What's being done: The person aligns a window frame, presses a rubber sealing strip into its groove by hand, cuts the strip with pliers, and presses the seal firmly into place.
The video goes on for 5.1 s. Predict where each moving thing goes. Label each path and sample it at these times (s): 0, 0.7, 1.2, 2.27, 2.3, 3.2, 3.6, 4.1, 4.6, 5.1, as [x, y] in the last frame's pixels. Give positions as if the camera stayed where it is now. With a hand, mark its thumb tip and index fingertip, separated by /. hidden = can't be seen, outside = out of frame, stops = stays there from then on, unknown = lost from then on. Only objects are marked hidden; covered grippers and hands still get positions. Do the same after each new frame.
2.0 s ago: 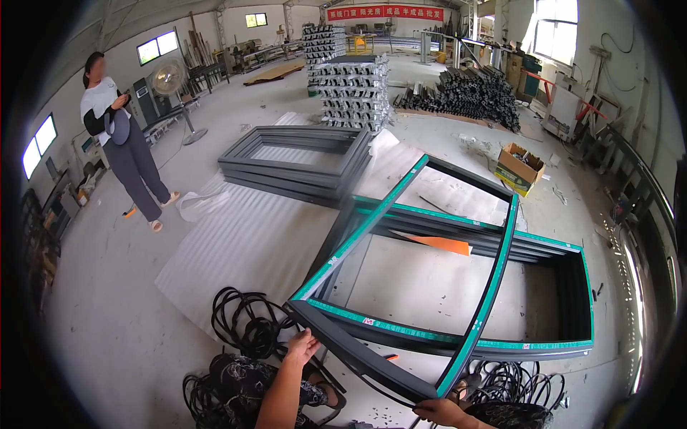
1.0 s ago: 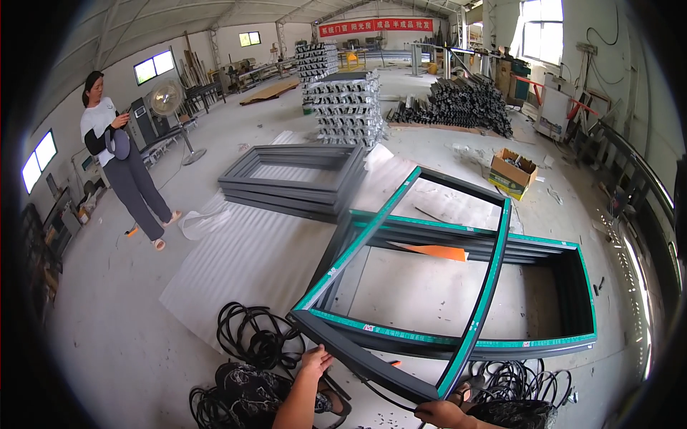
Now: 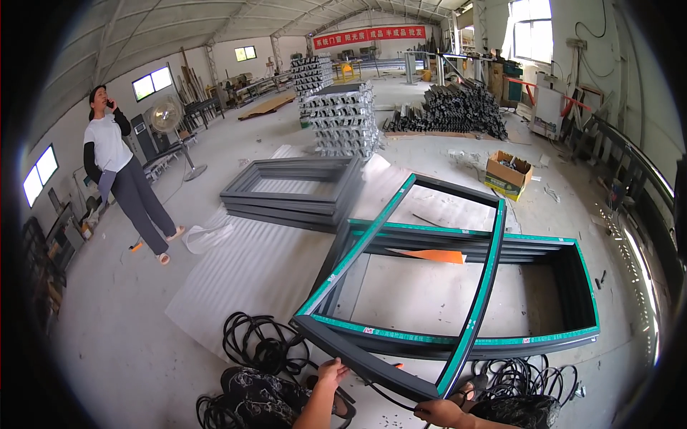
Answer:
black rubber sealing strip: [392, 400] [393, 399] [397, 397] [409, 409] [409, 410] [422, 411] [420, 408] [422, 408] [426, 409] [432, 409]
left hand: [339, 359]/[340, 361] [352, 366]/[352, 368] [361, 371]/[360, 372] [351, 374]/[352, 375] [351, 376]/[353, 376] [370, 382]/[372, 381] [356, 370]/[356, 372] [366, 376]/[366, 378] [377, 382]/[374, 382] [382, 383]/[380, 385]
right hand: [415, 416]/[419, 413] [415, 414]/[421, 411] [415, 413]/[416, 409] [444, 419]/[449, 414] [445, 418]/[451, 414] [452, 416]/[451, 414] [455, 419]/[450, 417] [457, 412]/[458, 407] [453, 415]/[453, 410] [454, 413]/[456, 413]

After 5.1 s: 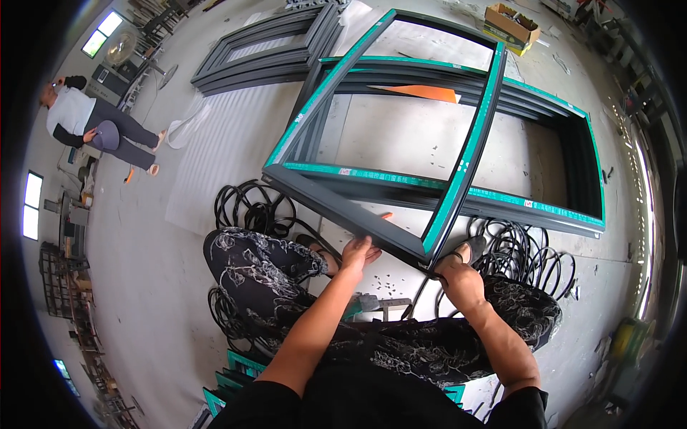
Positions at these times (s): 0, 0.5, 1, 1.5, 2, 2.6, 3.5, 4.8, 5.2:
dark window frame with green tape: [395, 125] [395, 125] [397, 126] [395, 127] [396, 127] [396, 125] [428, 127] [410, 114] [410, 114]
black rubber sealing strip: [422, 270] [423, 269] [425, 271] [423, 271] [424, 270] [436, 278] [397, 270] [341, 249] [367, 255]
left hand: [367, 236]/[367, 239] [379, 244]/[377, 244] [396, 252]/[396, 253] [400, 257]/[399, 257] [303, 208]/[312, 209] [335, 229]/[350, 227] [353, 237]/[357, 238] [283, 237]/[290, 240] [326, 243]/[320, 239]
right hand: [445, 279]/[447, 279] [444, 276]/[444, 277] [446, 277]/[443, 277] [445, 276]/[443, 275] [440, 281]/[445, 272] [428, 198]/[444, 202] [404, 191]/[416, 201] [336, 236]/[333, 234] [402, 302]/[399, 305]

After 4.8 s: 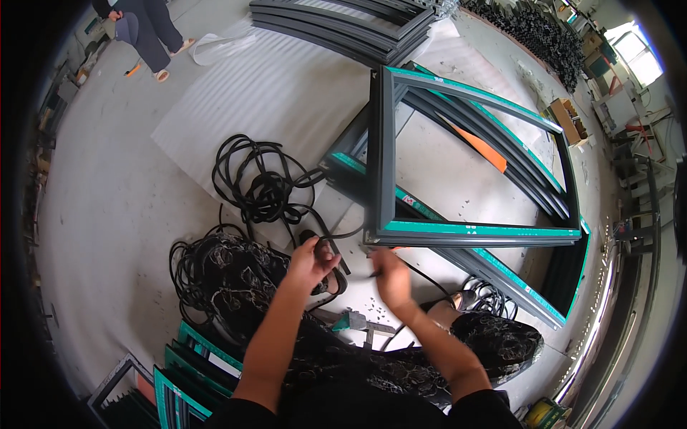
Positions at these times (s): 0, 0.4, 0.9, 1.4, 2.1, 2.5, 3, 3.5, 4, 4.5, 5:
black rubber sealing strip: [374, 275] [391, 287] [364, 280] [357, 276] [365, 250] [365, 250] [365, 252] [365, 253] [366, 253] [369, 254] [369, 270]
orange-handled pliers: [393, 249] [393, 249] [394, 266] [395, 288] [395, 288] [390, 266] [378, 247] [371, 241] [372, 240] [391, 262] [420, 257]
left hand: [314, 237]/[323, 244] [353, 258]/[346, 250] [356, 253]/[354, 253] [358, 249]/[357, 255] [365, 251]/[364, 253] [365, 252]/[366, 253] [361, 251]/[360, 253] [361, 251]/[359, 252] [361, 253]/[361, 254] [366, 253]/[371, 256] [360, 232]/[358, 232]
right hand: [378, 263]/[375, 259] [393, 333]/[387, 334] [386, 259]/[389, 253] [395, 306]/[397, 297] [394, 311]/[389, 299] [395, 291]/[391, 277] [392, 279]/[385, 265] [393, 274]/[385, 260] [390, 275]/[390, 268] [392, 290]/[401, 279] [369, 272]/[360, 275]

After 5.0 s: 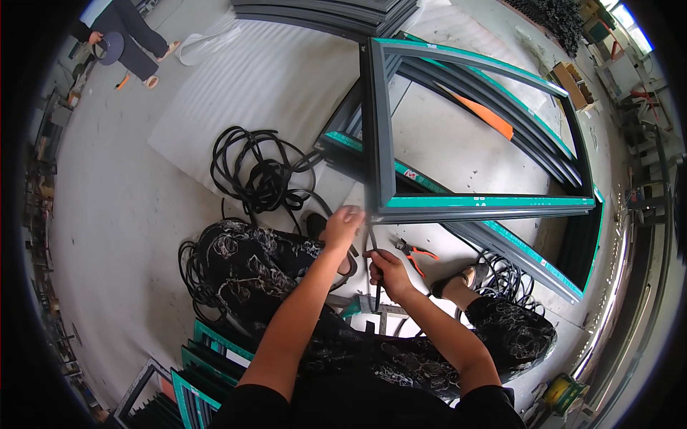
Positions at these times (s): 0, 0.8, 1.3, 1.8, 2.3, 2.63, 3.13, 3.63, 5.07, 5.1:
black rubber sealing strip: [375, 252] [376, 250] [381, 246] [385, 253] [383, 262] [384, 262] [384, 260] [383, 261] [500, 234] [500, 233]
left hand: [362, 212]/[360, 213] [366, 205]/[366, 211] [367, 218]/[367, 219] [368, 228]/[374, 226] [371, 227]/[373, 226] [372, 224]/[371, 227] [370, 222]/[372, 228] [376, 223]/[376, 228] [381, 226]/[381, 225] [382, 226]/[381, 225]
right hand: [374, 254]/[366, 258] [375, 255]/[368, 257] [380, 247]/[377, 254] [395, 231]/[397, 224] [399, 234]/[396, 227] [399, 234]/[396, 229] [399, 233]/[396, 225] [397, 234]/[394, 226] [515, 195]/[517, 194] [512, 193]/[515, 195]

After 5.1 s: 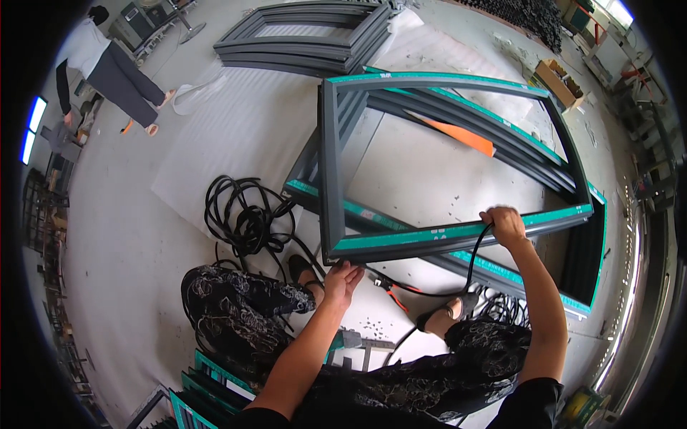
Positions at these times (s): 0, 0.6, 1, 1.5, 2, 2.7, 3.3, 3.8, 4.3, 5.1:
dark window frame with green tape: [453, 165] [438, 149] [434, 152] [434, 152] [436, 154] [443, 153] [444, 153] [446, 156] [449, 157] [461, 165]
black rubber sealing strip: [473, 260] [425, 236] [485, 224] [481, 227] [486, 229] [497, 227] [494, 227] [492, 230] [496, 236] [499, 243]
left hand: [349, 263]/[348, 263] [301, 223]/[305, 226] [306, 222]/[311, 222] [318, 226]/[320, 228] [327, 228]/[329, 231] [367, 233]/[365, 237] [386, 235]/[383, 238] [291, 222]/[294, 226] [397, 254]/[399, 240] [407, 258]/[413, 246]
right hand: [485, 215]/[490, 216] [452, 200]/[457, 202] [555, 225]/[554, 226] [542, 223]/[542, 223] [539, 227]/[539, 224] [545, 225]/[542, 228] [536, 224]/[534, 222] [536, 225]/[535, 225] [536, 236]/[535, 235] [528, 243]/[528, 242]

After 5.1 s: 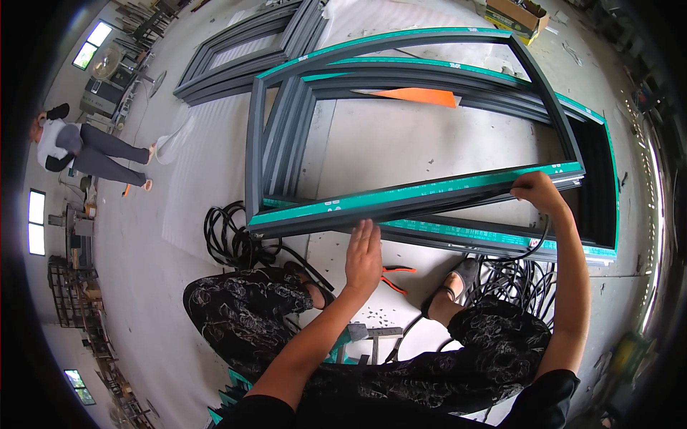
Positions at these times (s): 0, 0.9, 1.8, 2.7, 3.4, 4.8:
dark window frame with green tape: [403, 129] [412, 128] [423, 126] [407, 119] [366, 141] [351, 145]
black rubber sealing strip: [478, 203] [484, 203] [485, 201] [478, 190] [384, 236] [392, 336]
left hand: [376, 243]/[379, 229] [416, 233]/[416, 222] [446, 225]/[447, 217] [294, 241]/[290, 230] [255, 153]/[249, 158] [294, 189]/[305, 206]
right hand: [517, 193]/[517, 192] [510, 202]/[512, 199] [506, 199]/[510, 198] [498, 162]/[508, 165] [389, 235]/[404, 241] [395, 352]/[398, 344]

